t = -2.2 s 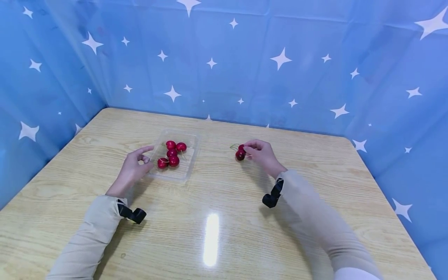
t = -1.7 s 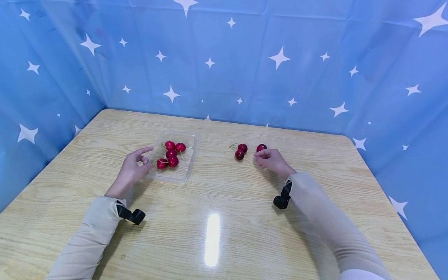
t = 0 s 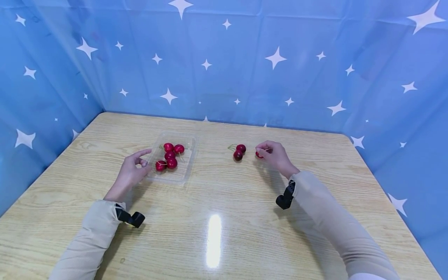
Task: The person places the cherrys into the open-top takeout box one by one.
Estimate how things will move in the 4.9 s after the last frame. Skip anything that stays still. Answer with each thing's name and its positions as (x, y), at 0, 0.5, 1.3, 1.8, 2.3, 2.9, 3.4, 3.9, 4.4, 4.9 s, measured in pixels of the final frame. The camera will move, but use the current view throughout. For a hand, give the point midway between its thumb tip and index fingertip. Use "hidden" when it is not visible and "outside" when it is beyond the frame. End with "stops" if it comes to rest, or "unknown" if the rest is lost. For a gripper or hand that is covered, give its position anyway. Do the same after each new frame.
single red cherry: (259, 154) (255, 153) (256, 159) (258, 158) (250, 156) (219, 152) (190, 150) (181, 157) (181, 159) (183, 160)
right hand: (263, 150) (263, 149) (262, 146) (264, 148) (256, 145) (224, 140) (192, 137) (181, 145) stops

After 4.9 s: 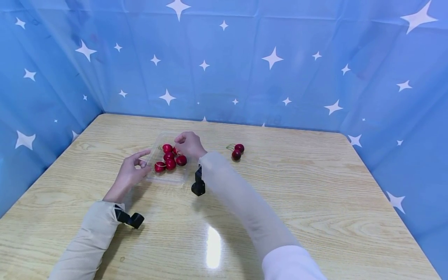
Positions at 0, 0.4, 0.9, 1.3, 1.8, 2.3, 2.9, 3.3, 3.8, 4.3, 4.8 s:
pair of red cherries: (237, 152) (237, 152) (237, 152) (237, 152) (237, 152) (239, 155) (239, 154) (236, 154) (230, 154) (219, 149) (207, 148)
right hand: (181, 144) (190, 135) (224, 131) (234, 137) (235, 144) (236, 146) (236, 145) (236, 144) (234, 143) (228, 143) (217, 143)

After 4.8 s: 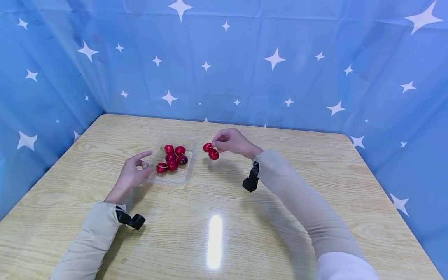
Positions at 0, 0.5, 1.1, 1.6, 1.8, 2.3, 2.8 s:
pair of red cherries: (211, 151) (193, 148) (171, 156) (163, 160) stops
right hand: (219, 145) (199, 142) (175, 148) (167, 152) (167, 151) (169, 152) (173, 157)

